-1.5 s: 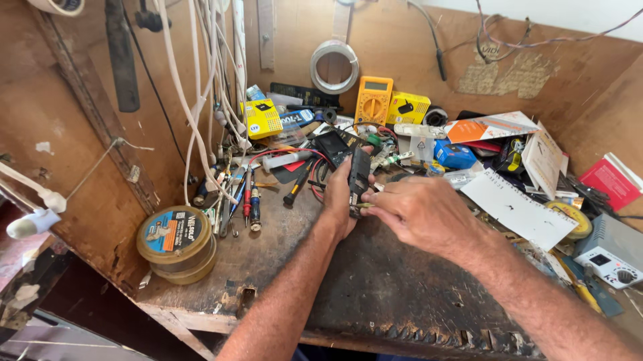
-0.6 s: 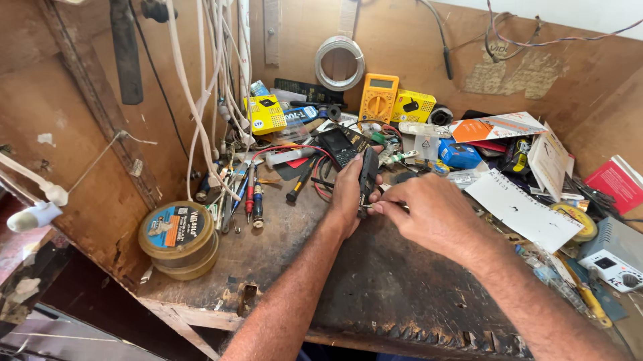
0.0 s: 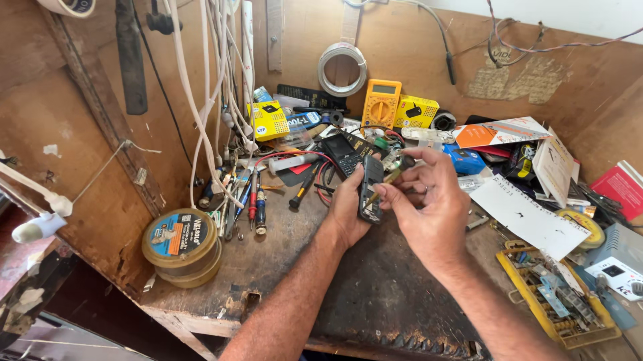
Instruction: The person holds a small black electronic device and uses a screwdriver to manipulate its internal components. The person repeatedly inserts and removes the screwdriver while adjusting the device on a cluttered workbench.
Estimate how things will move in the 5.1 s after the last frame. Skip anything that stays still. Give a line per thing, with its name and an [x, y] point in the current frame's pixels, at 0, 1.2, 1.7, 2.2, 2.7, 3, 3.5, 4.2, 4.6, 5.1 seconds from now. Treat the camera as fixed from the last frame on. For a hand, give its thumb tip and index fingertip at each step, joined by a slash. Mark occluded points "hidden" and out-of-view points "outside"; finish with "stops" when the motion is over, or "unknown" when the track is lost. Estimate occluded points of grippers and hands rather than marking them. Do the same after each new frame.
gold screwdriver with black cap: [389, 179] [406, 193] [403, 196] [402, 196] [398, 200] [396, 201] [396, 198] [399, 195] [411, 192] [446, 190]
left hand: [357, 163]/[380, 153] [355, 169]/[372, 158] [353, 169]/[369, 158] [355, 169]/[371, 158] [355, 169]/[372, 159] [355, 170]/[371, 159] [357, 169]/[374, 158] [357, 170]/[375, 160] [356, 169]/[376, 163] [346, 164]/[372, 174]
right hand: [383, 184]/[407, 150] [396, 197]/[419, 171] [390, 201]/[405, 176] [396, 199]/[408, 174] [403, 194]/[414, 166] [397, 194]/[410, 168] [403, 194]/[417, 163] [406, 191]/[422, 160] [408, 190]/[436, 157] [452, 182]/[488, 161]

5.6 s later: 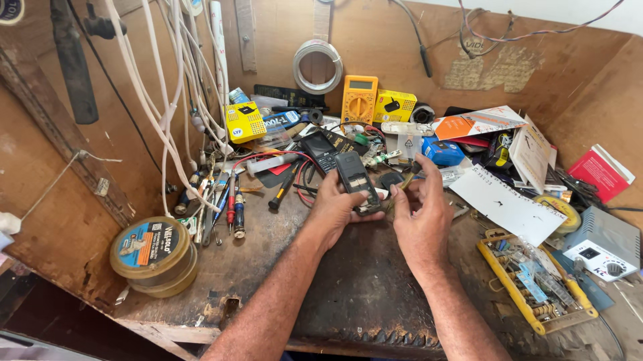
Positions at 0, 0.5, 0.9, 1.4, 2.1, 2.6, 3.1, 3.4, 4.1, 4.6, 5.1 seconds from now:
right hand: [396, 191]/[418, 157] [402, 185]/[434, 152] [393, 187]/[419, 159] [388, 189]/[411, 156] [393, 191]/[408, 158] [387, 188]/[413, 157] [387, 192]/[415, 158] [395, 189]/[418, 154] [391, 189]/[414, 159] [398, 189]/[418, 156] [398, 183]/[410, 151]

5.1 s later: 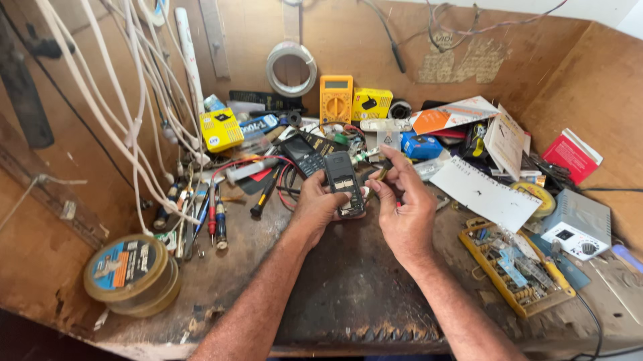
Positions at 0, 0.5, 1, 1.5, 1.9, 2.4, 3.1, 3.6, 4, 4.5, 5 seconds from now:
black phone with back cover removed: [344, 185] [347, 182] [347, 187] [350, 186] [352, 184] [352, 184] [351, 188] [349, 188] [350, 187] [345, 191] [355, 195]
gold screwdriver with black cap: [379, 178] [389, 180] [388, 183] [388, 181] [391, 179] [390, 180] [390, 186] [391, 183] [401, 179] [406, 181] [410, 181]
left hand: [348, 197]/[347, 174] [353, 193]/[354, 172] [353, 197]/[353, 178] [354, 199]/[355, 180] [356, 195]/[359, 177] [355, 196]/[358, 176] [355, 198]/[357, 181] [355, 198]/[356, 179] [354, 199]/[355, 180] [359, 192]/[354, 182] [376, 204]/[363, 189]
right hand: [375, 181]/[385, 149] [384, 181]/[399, 151] [386, 183]/[400, 151] [382, 181]/[402, 147] [385, 178]/[404, 149] [379, 180]/[400, 149] [386, 184]/[399, 154] [390, 181]/[406, 147] [397, 177]/[424, 144] [405, 177]/[432, 149] [410, 176]/[437, 154]

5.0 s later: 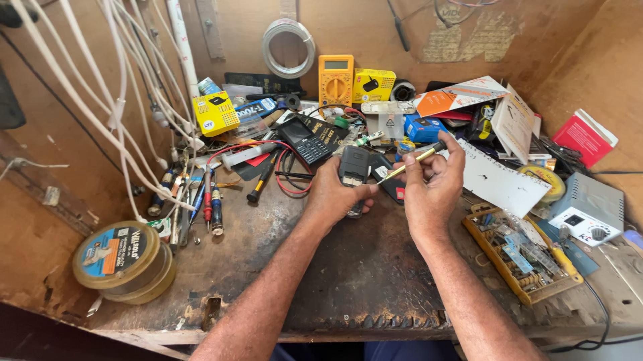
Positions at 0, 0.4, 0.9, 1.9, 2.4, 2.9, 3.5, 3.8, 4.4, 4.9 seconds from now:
black phone with back cover removed: [353, 178] [353, 174] [348, 173] [368, 164] [348, 161] [350, 181] stops
gold screwdriver with black cap: [410, 163] [422, 163] [421, 164] [421, 163] [417, 164] [409, 155] [387, 158] [377, 161] stops
left hand: [374, 188]/[361, 172] [369, 173]/[360, 161] [354, 153]/[357, 159] [383, 187]/[374, 137] [350, 156]/[349, 139] [355, 178]/[355, 158] [352, 181]/[355, 161] [352, 182]/[357, 162] [352, 185]/[357, 164] [353, 185]/[360, 168]
right hand: [410, 158]/[439, 134] [421, 156]/[452, 136] [421, 156]/[451, 137] [420, 157]/[450, 136] [418, 156]/[447, 135] [406, 149]/[432, 123] [382, 156]/[405, 128] [368, 165]/[388, 132] [362, 171]/[384, 131] [371, 169]/[388, 131]

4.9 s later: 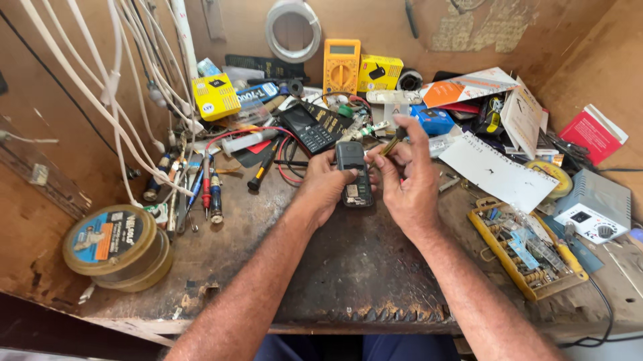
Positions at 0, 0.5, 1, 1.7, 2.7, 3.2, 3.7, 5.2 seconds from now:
gold screwdriver with black cap: [385, 151] [385, 150] [383, 148] [383, 153] [384, 152] [399, 147] [386, 164] [379, 142]
left hand: [357, 174]/[364, 156] [356, 172]/[363, 155] [355, 174]/[362, 155] [353, 176]/[359, 155] [354, 173]/[359, 153] [358, 172]/[353, 146] [360, 171]/[357, 143] [356, 172]/[359, 148]
right hand: [377, 157]/[398, 118] [374, 156]/[396, 119] [369, 158]/[395, 116] [371, 161]/[398, 120] [374, 160]/[399, 120] [391, 144]/[410, 134] [390, 165]/[396, 163] [367, 146]/[387, 111]

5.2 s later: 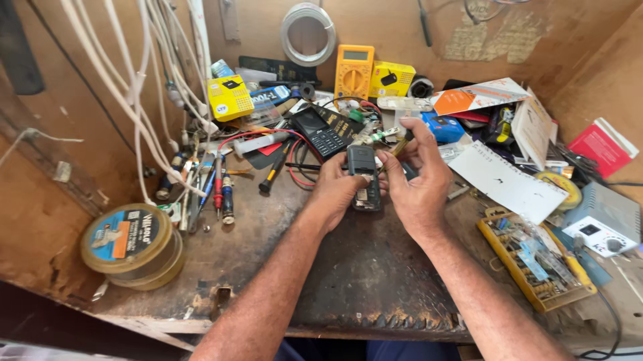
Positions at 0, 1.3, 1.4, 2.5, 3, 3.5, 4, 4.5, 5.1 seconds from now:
gold screwdriver with black cap: [395, 152] [402, 154] stops
right hand: [383, 156]/[405, 123] [390, 157]/[415, 121] [397, 151]/[415, 122] [392, 157]/[415, 125] [404, 153]/[420, 124] [410, 153]/[431, 118] [400, 153]/[425, 121] [398, 159]/[422, 122] [396, 159]/[425, 122]

